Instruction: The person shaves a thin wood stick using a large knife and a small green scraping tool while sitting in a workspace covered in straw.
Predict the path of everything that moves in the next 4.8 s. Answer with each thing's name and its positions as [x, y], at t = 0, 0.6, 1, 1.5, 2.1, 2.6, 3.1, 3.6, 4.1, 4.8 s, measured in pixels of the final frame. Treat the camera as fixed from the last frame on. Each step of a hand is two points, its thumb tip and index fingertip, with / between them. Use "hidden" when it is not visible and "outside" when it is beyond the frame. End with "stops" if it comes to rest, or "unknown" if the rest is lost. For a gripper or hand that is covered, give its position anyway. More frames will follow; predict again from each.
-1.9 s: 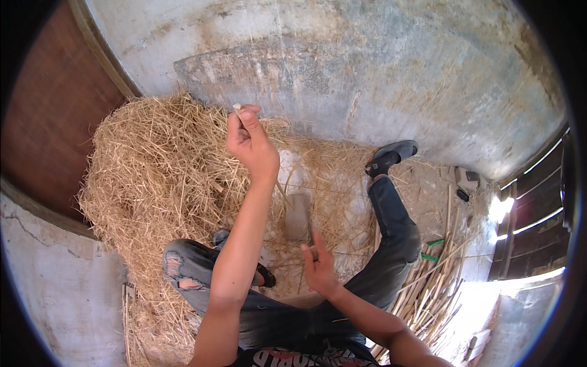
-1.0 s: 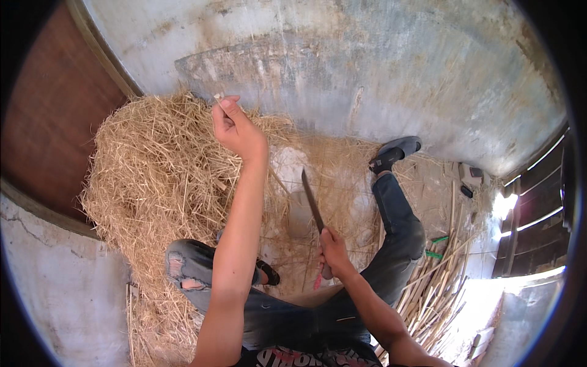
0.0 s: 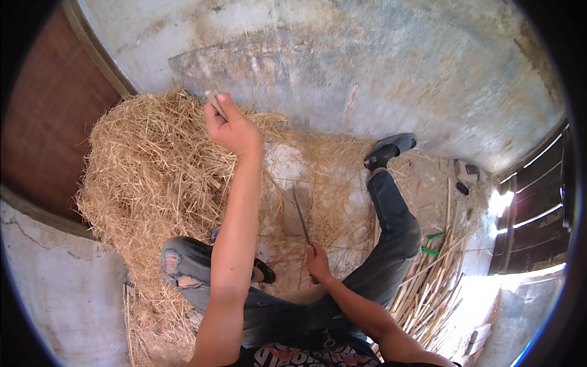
thin wood stick: [266, 171] [264, 174] [266, 177] [255, 182] [248, 183] [228, 200] [231, 201] [226, 207] [235, 205] [233, 205]
large machete knife: [305, 229] [307, 230] [308, 234] [307, 237] [312, 234] [444, 222] [427, 254] [413, 276] [413, 276] [419, 264]
left hand: [218, 93]/[231, 95] [207, 111]/[228, 106] [205, 120]/[226, 114] [194, 126]/[215, 120] [177, 145]/[200, 136] [136, 189]/[159, 174] [134, 191]/[161, 180] [123, 207]/[147, 195] [125, 202]/[149, 193] [120, 201]/[143, 190]
right hand: [311, 239]/[311, 234] [312, 245]/[312, 243] [314, 249]/[315, 246] [315, 250]/[315, 249] [317, 248]/[318, 247] [426, 233]/[437, 229] [373, 275]/[382, 267] [370, 285]/[385, 281] [370, 287]/[374, 289] [413, 279]/[419, 278]

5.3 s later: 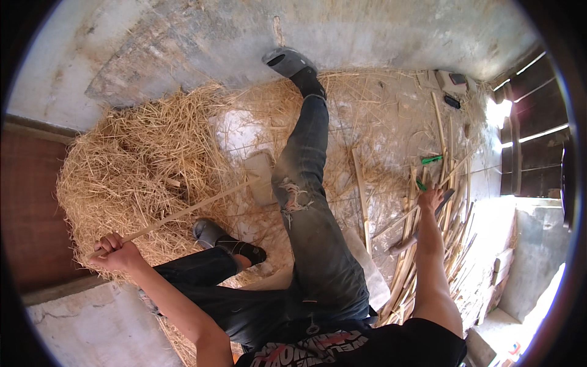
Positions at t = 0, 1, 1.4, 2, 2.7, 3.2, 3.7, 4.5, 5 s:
thin wood stick: [186, 211] [167, 236] [157, 297] [170, 280] [180, 215] [170, 225] [152, 290] [130, 310] [134, 230]
green utility knife with black grip: [422, 186] [343, 271] [179, 314] [376, 247] [429, 212] stops
green utility knife: [431, 159] [431, 159] [431, 159] [431, 159] [431, 159] [440, 158] [348, 199] [137, 215] [206, 119]
left hand: [88, 256]/[101, 246] [108, 281]/[115, 258] [138, 350]/[136, 334] [135, 332]/[137, 316] [104, 294]/[116, 270] [102, 295]/[119, 271] outside/[132, 352] [119, 364]/[122, 351] [91, 269]/[103, 251]
right hand: [424, 194]/[430, 181] [388, 193]/[385, 175] [245, 267]/[228, 259] [433, 189]/[439, 191] [428, 157]/[434, 151] [434, 157]/[444, 161] [360, 171]/[350, 152] [178, 194]/[167, 173] [209, 109]/[219, 110]

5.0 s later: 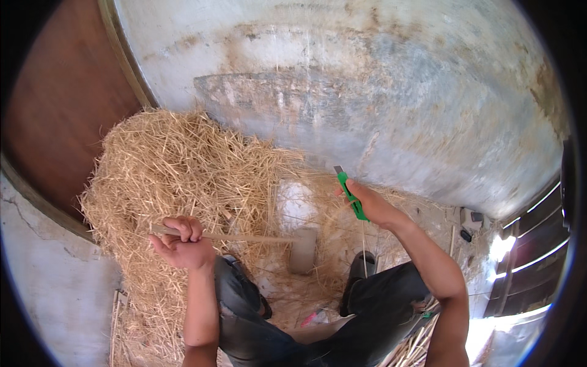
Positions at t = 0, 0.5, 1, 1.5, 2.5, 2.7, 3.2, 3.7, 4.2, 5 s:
thin wood stick: [229, 237] [224, 221] [237, 233] [303, 210] [291, 178] [292, 177] [301, 178] [301, 184] [316, 220] [268, 236]
green utility knife: [351, 195] [339, 179] [306, 229] [337, 192] [305, 207] [305, 220] [301, 235] [301, 236] [360, 161] [405, 170]
left hand: [144, 236]/[177, 233] [146, 235]/[182, 228] [152, 262]/[196, 248] [225, 229]/[256, 206] [275, 233]/[285, 218] [276, 233]/[283, 217] [282, 240]/[286, 219] [284, 242]/[287, 222] [292, 267]/[298, 248] [242, 300]/[251, 285]
right hand: [343, 187]/[337, 189] [332, 181]/[335, 181] [289, 208]/[291, 220] [317, 182]/[334, 171] [308, 210]/[303, 210] [301, 228]/[308, 219] [294, 240]/[310, 243] [293, 241]/[312, 240] [355, 164]/[359, 175] [404, 166]/[406, 184]

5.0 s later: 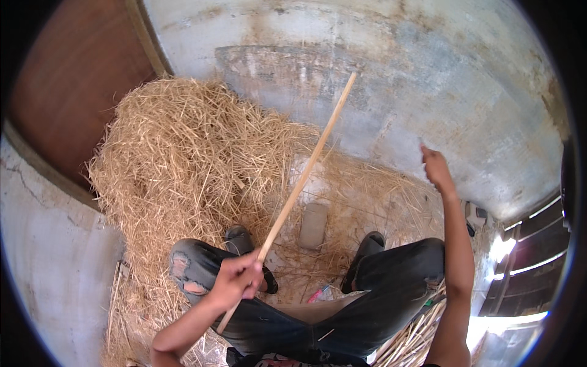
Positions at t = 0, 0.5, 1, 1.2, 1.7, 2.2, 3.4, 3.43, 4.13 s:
thin wood stick: [292, 199] [328, 171] [323, 184] [327, 202] [298, 211] [308, 184] [331, 238] [332, 240] [301, 193]
green utility knife: [424, 149] [338, 201] [343, 178] [378, 147] [428, 151] [355, 186] [403, 142] [416, 144] [341, 205]
left hand: [260, 265]/[270, 250] [307, 218]/[314, 207] [305, 227]/[311, 218] [300, 252]/[306, 237] [251, 294]/[259, 280] [287, 225]/[301, 218] [290, 285]/[305, 279] [285, 293]/[301, 287] [288, 233]/[297, 222]
right hand: [422, 146]/[421, 165] [329, 207]/[341, 211] [336, 180]/[343, 184] [371, 148]/[375, 160] [426, 145]/[427, 164] [347, 193]/[358, 201] [403, 140]/[404, 158] [415, 139]/[414, 156] [336, 211]/[343, 211]

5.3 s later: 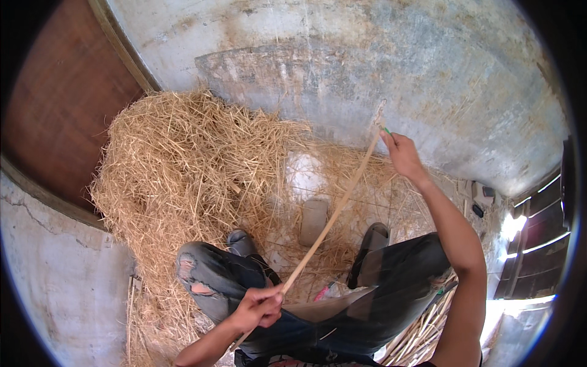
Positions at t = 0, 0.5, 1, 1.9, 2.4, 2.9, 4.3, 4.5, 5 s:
thin wood stick: [321, 238] [272, 227] [303, 213] [281, 203] [296, 198] [296, 200] [300, 202] [301, 203] [298, 213]
green utility knife: [388, 133] [399, 154] [367, 200] [298, 209] [303, 229] [309, 207] [310, 225] [318, 200] [317, 202]
left hand: [278, 295]/[291, 284] [246, 284]/[264, 277] [279, 250]/[300, 243] [266, 243]/[286, 235] [281, 244]/[294, 234] [275, 252]/[292, 245] [286, 241]/[300, 234] [286, 238]/[301, 227] [283, 249]/[298, 240]
right hand: [376, 140]/[379, 151] [396, 153]/[405, 164] [372, 198]/[378, 198] [291, 220]/[302, 216] [296, 236]/[308, 228] [307, 204]/[319, 199] [304, 234]/[317, 229] [309, 214]/[323, 212] [313, 207]/[327, 205]

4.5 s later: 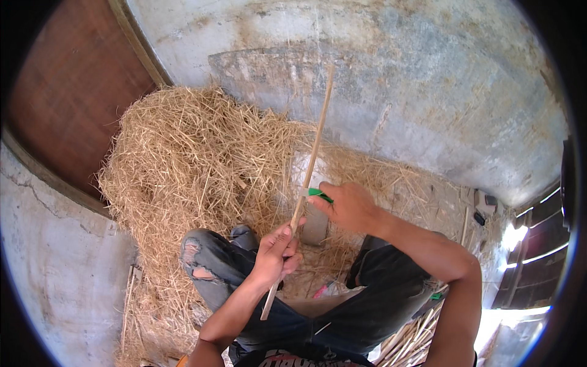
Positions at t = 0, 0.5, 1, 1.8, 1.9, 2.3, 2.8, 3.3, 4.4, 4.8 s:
thin wood stick: [303, 195] [300, 205] [323, 248] [314, 219] [311, 215] [307, 195] [305, 232] [311, 235] [301, 212] [303, 241]
green utility knife: [319, 194] [318, 196] [411, 129] [357, 162] [344, 175] [314, 221] [342, 178] [342, 199] [334, 169] [408, 133]
left hand: [287, 227]/[302, 219] [284, 238]/[299, 231] [257, 308]/[275, 302] [271, 276]/[293, 271] [274, 268]/[296, 263] [283, 239]/[301, 231] [280, 269]/[297, 264] [262, 295]/[282, 289] [271, 265]/[289, 257] [259, 298]/[278, 292]
right hand: [311, 206]/[324, 205] [314, 200]/[328, 199] [408, 128]/[410, 143] [337, 166]/[341, 176] [323, 182]/[332, 188] [304, 231]/[321, 228] [335, 178]/[347, 191] [332, 200]/[341, 207] [333, 174]/[343, 178] [407, 131]/[408, 149]

